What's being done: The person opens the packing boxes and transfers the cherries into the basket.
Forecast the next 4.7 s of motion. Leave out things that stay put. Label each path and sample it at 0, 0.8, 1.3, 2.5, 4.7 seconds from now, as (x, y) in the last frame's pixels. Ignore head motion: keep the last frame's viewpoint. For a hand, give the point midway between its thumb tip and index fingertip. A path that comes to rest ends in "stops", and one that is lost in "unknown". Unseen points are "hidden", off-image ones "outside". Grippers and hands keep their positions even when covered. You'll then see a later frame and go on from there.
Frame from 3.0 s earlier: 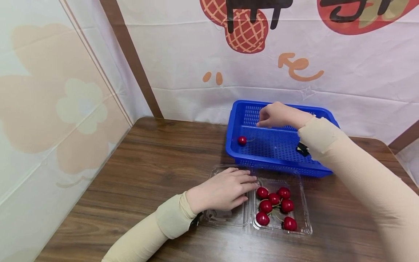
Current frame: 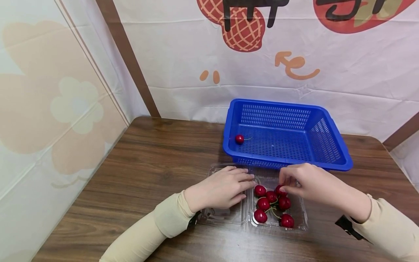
red cherry with stem: (287, 221) (287, 221) (287, 221) (285, 218) (280, 215)
right hand: (272, 188) (273, 207) (273, 213) (271, 219) (268, 217)

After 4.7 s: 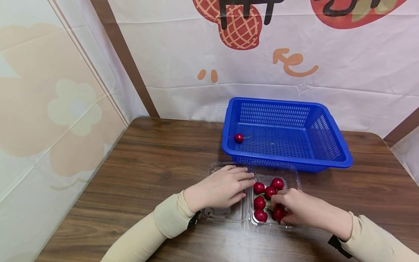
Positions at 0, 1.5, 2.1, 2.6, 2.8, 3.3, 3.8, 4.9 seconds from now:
red cherry with stem: (280, 214) (287, 186) (289, 165) (283, 154) (282, 151) (277, 144) (272, 137) (263, 127)
right hand: (268, 216) (274, 189) (275, 169) (271, 158) (270, 155) (265, 148) (261, 140) (253, 130)

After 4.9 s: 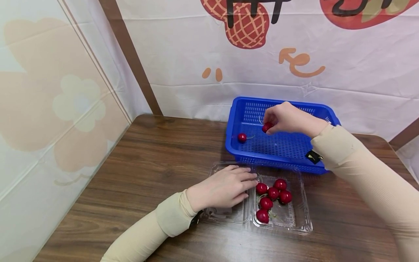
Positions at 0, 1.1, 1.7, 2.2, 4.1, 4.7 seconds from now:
red cherry with stem: (268, 127) (260, 128) (258, 129) (256, 132) (252, 137) (251, 137)
right hand: (257, 130) (250, 130) (249, 130) (246, 133) (243, 138) (242, 138)

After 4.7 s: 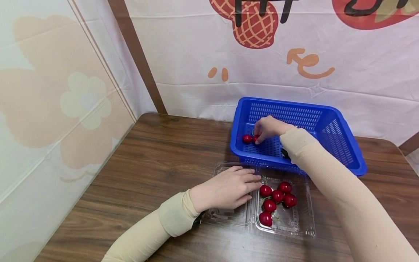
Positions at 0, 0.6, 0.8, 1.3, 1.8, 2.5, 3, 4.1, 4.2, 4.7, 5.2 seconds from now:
right hand: (247, 139) (246, 139) (246, 137) (249, 133) (254, 129) (262, 131) (268, 136) (281, 155) (281, 157) (281, 168) (281, 176)

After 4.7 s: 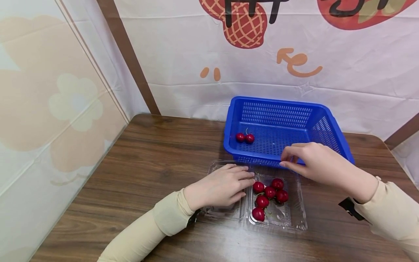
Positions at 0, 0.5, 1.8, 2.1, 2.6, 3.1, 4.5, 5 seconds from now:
red cherry with stem: (282, 196) (282, 196) (282, 196) (281, 196) (281, 195) (281, 193) (282, 188) (284, 187)
right hand: (272, 165) (272, 173) (269, 190) (270, 194) (271, 197) (269, 195) (270, 190) (272, 189)

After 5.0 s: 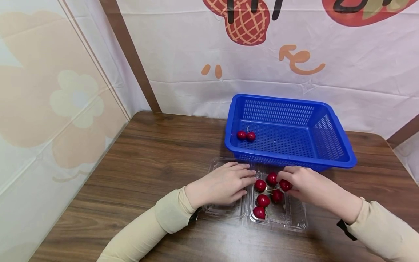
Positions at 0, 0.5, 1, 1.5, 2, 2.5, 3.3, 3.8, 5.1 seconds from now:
red cherry with stem: (285, 185) (288, 181) (291, 175) (292, 171) (291, 165) (288, 158) (283, 146) (277, 138) (271, 128)
right hand: (273, 188) (276, 184) (279, 178) (279, 173) (278, 167) (274, 161) (269, 148) (264, 140) (258, 130)

